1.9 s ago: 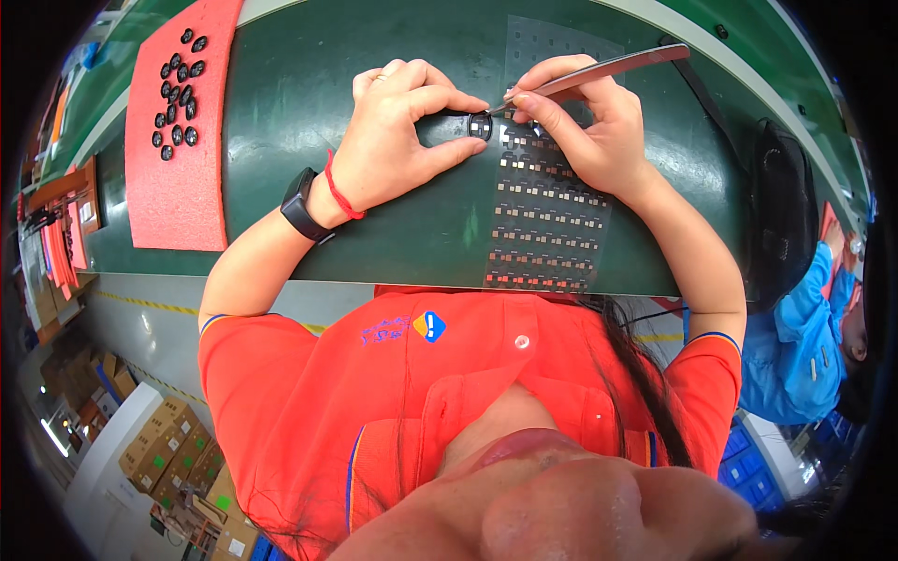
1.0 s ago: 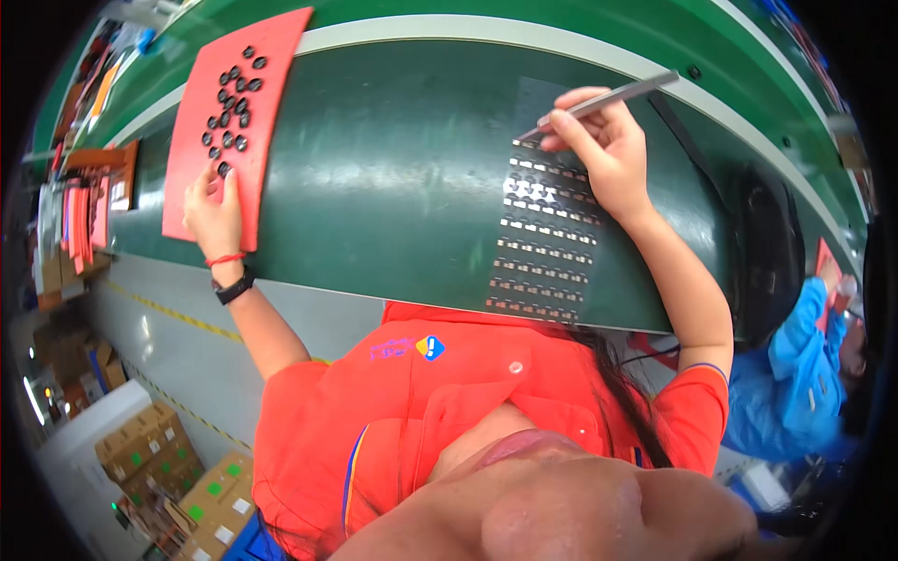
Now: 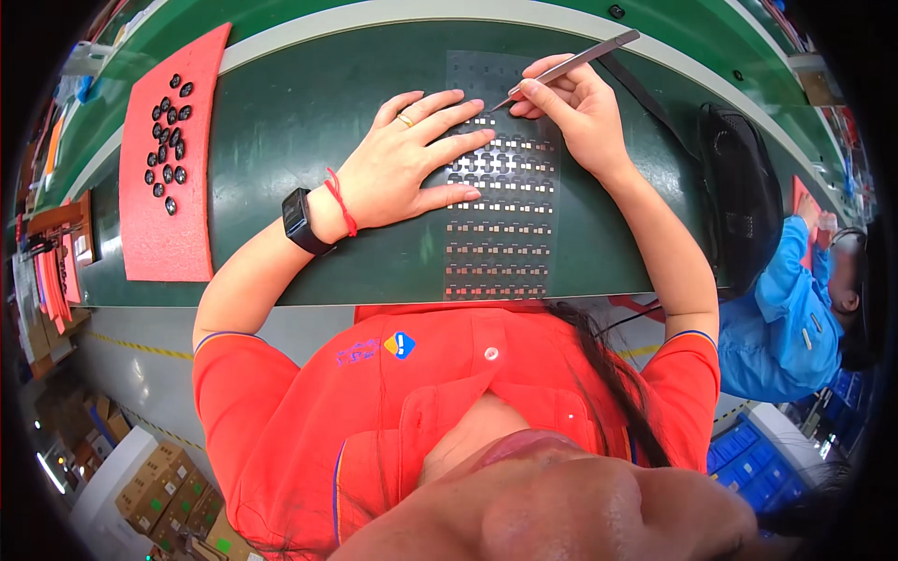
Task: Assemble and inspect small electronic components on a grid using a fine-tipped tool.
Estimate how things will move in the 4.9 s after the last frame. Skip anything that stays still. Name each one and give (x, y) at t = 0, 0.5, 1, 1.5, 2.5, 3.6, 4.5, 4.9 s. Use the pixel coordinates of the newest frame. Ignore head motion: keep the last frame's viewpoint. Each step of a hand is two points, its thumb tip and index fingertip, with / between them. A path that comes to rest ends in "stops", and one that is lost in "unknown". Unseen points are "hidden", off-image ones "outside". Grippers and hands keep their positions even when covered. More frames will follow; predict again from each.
metal tweezers: (567, 69) (568, 69) (563, 69) (570, 64) (556, 60) (503, 62) (498, 66) (492, 73)
round black plastic component: (616, 11) (616, 11) (616, 11) (616, 11) hidden (418, 134) stops
small flexible contact sticker: (488, 121) (488, 121) (489, 122) (498, 114) (483, 115) (427, 138) stops
left hand: (475, 190)/(491, 133) (472, 189)/(493, 135) (474, 190)/(492, 136) (526, 12)/outside (414, 147)/(437, 127) (425, 158)/(427, 122) stops
right hand: (530, 83)/(527, 69) (536, 80)/(531, 68) (531, 83)/(527, 70) (542, 75)/(536, 69) (531, 70)/(523, 67) (464, 86)/(461, 78) (462, 92)/(459, 82) (462, 95)/(460, 85)

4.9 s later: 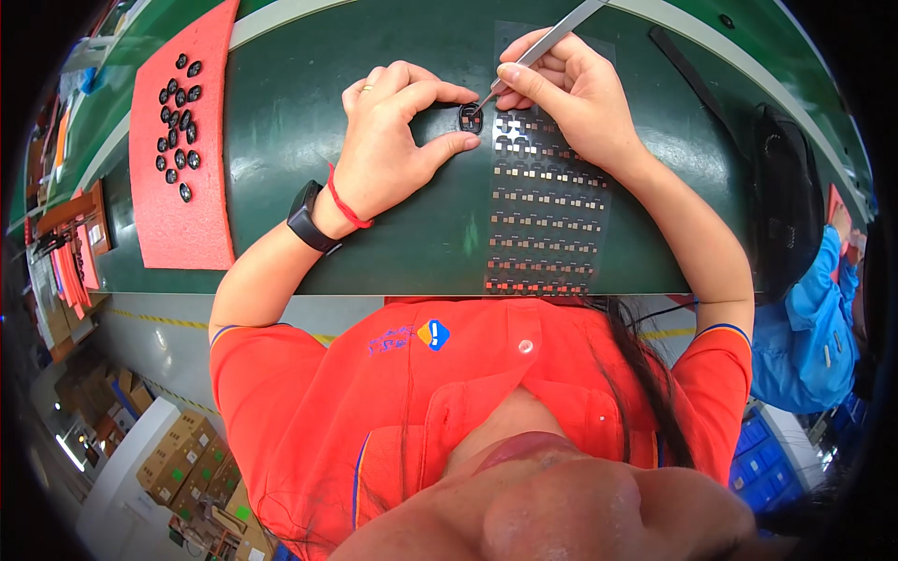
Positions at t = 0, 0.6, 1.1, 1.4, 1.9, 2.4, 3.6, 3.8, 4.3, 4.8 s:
metal tweezers: (543, 48) (558, 50) (571, 78) (577, 62) (575, 58) (573, 47) (563, 47) (577, 54) (590, 43) (603, 42)
round black plastic component: (470, 118) (471, 120) (469, 120) (470, 120) (474, 121) (446, 125) (164, 201) stops
round black plastic component: (725, 21) (725, 21) (725, 21) (725, 21) (725, 21) (725, 21) (725, 21) (725, 21) outside (495, 126)
small flexible contact sticker: (470, 121) (470, 122) (469, 122) (471, 121) (478, 118) (452, 122) hidden hidden hidden hidden
left hand: (467, 141)/(469, 104) (466, 141)/(468, 104) (466, 141)/(466, 107) (467, 139)/(465, 104) (479, 140)/(478, 105) (454, 136)/(450, 102) outside outside outside (456, 119)/(481, 101)
right hand: (510, 71)/(505, 59) (509, 83)/(506, 67) (509, 105)/(505, 89) (521, 87)/(518, 68) (532, 80)/(526, 60) (528, 69)/(523, 49) (515, 87)/(512, 70) (527, 94)/(525, 79) (540, 75)/(537, 62) (560, 56)/(557, 44)

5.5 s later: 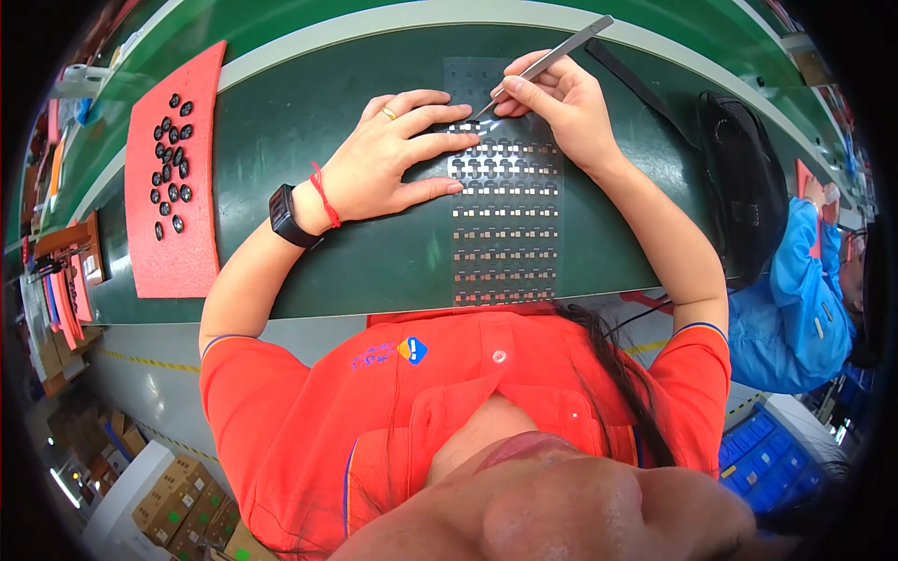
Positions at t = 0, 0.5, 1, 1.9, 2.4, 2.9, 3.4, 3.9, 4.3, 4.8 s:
metal tweezers: (544, 65) (544, 65) (549, 62) (499, 66) (500, 68) (493, 73) (493, 75) (504, 76) stops
small flexible contact sticker: (471, 126) (474, 127) (479, 114) (426, 140) stops
left hand: (448, 182)/(476, 140) (454, 183)/(474, 141) (451, 189)/(471, 135) (421, 158)/(420, 128) stops
right hand: (513, 79)/(507, 69) (511, 85)/(505, 74) (530, 68)/(520, 60) (463, 88)/(460, 79) (464, 91)/(460, 81) (463, 95)/(460, 85) (462, 100)/(459, 88) (463, 104)/(459, 90) stops

